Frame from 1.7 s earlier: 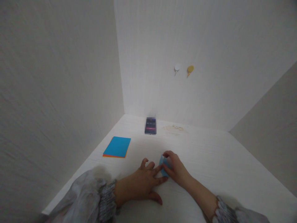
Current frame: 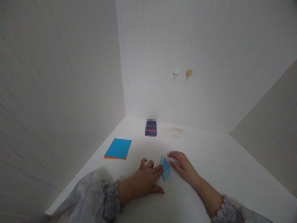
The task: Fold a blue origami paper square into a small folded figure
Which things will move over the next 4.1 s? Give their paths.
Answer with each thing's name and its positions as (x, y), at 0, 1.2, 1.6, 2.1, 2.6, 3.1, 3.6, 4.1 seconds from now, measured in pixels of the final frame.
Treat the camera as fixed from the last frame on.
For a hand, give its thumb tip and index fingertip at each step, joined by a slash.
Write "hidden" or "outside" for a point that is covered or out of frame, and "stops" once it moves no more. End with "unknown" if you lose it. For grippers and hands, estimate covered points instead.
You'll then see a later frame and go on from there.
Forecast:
left hand: (165, 194)/(165, 170) (167, 194)/(169, 174) (166, 193)/(169, 174) (165, 191)/(168, 174) (163, 191)/(166, 169) (163, 190)/(166, 167) (163, 190)/(166, 168) (162, 177)/(168, 167)
right hand: (170, 162)/(168, 155) (170, 169)/(167, 166) (169, 169)/(166, 169) (168, 172)/(164, 170) (167, 189)/(163, 170) (171, 190)/(163, 170) (172, 183)/(166, 177) (172, 178)/(166, 176)

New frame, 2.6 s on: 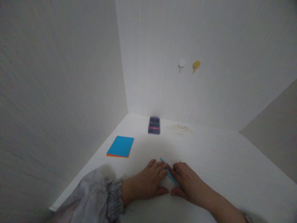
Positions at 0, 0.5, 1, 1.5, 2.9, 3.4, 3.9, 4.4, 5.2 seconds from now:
left hand: (168, 194)/(171, 171) (168, 193)/(171, 168) (168, 193)/(172, 170) (167, 179)/(173, 169) (169, 175)/(175, 167) (168, 176)/(175, 168) (166, 178)/(173, 171) (171, 176)/(173, 171) (170, 183)/(173, 168)
right hand: (172, 192)/(168, 171) (177, 194)/(167, 171) (178, 187)/(171, 180) (177, 181)/(171, 178) (176, 185)/(171, 181) (179, 176)/(170, 169) (178, 181)/(169, 175) (177, 181)/(170, 177) (177, 180)/(170, 175)

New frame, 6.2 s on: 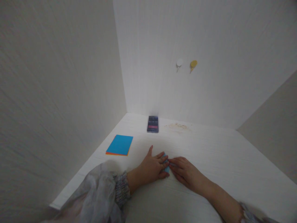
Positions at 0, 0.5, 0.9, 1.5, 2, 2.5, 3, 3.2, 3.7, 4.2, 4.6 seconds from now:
left hand: (169, 175)/(171, 164) (169, 175)/(168, 171) (168, 182)/(172, 176) (167, 172)/(170, 169) (166, 174)/(169, 173) (165, 176)/(170, 173) (167, 175)/(170, 173) (166, 174)/(169, 173) (165, 177)/(169, 172) (166, 184)/(172, 174) (167, 187)/(173, 178)
right hand: (175, 173)/(167, 168) (173, 174)/(166, 167) (175, 176)/(167, 166) (170, 169)/(165, 162) (169, 174)/(165, 165) (166, 174)/(163, 156) (175, 164)/(169, 155) (172, 169)/(165, 161) (166, 161)/(162, 157) (169, 162)/(163, 155) (169, 162)/(163, 155)

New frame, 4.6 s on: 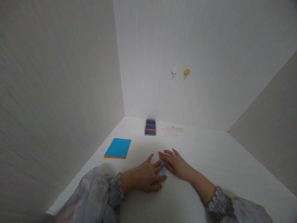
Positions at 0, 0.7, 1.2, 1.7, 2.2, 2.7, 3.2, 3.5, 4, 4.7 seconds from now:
left hand: (162, 188)/(168, 179) (161, 181)/(168, 170) (162, 179)/(167, 173) (158, 169)/(164, 169) (160, 165)/(162, 168) (160, 169)/(161, 165) (160, 168)/(162, 166) (160, 167)/(162, 166) (159, 166)/(162, 165) (158, 165)/(160, 165)
right hand: (165, 164)/(159, 157) (165, 177)/(159, 156) (164, 172)/(158, 158) (165, 179)/(158, 157) (163, 173)/(159, 161) (165, 169)/(162, 169) (166, 168)/(161, 168) (164, 169)/(162, 169) (165, 164)/(163, 165) (165, 167)/(162, 163)

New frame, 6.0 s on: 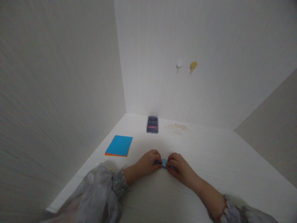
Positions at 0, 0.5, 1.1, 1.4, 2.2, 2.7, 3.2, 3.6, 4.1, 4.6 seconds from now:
left hand: (162, 167)/(162, 165) (163, 168)/(163, 168) (164, 167)/(164, 166) (162, 162)/(166, 163) (164, 169)/(167, 168) (164, 166)/(164, 167) (163, 167)/(163, 167) (162, 165)/(163, 166) (162, 165)/(161, 165) (161, 164)/(160, 165)

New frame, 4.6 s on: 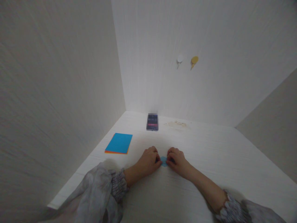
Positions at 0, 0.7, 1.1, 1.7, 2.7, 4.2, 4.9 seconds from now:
left hand: (161, 162)/(160, 162) (162, 164)/(160, 164) (162, 165)/(160, 164) (162, 165)/(160, 163) (160, 162)/(159, 163) (160, 170)/(167, 166) (161, 169)/(167, 166)

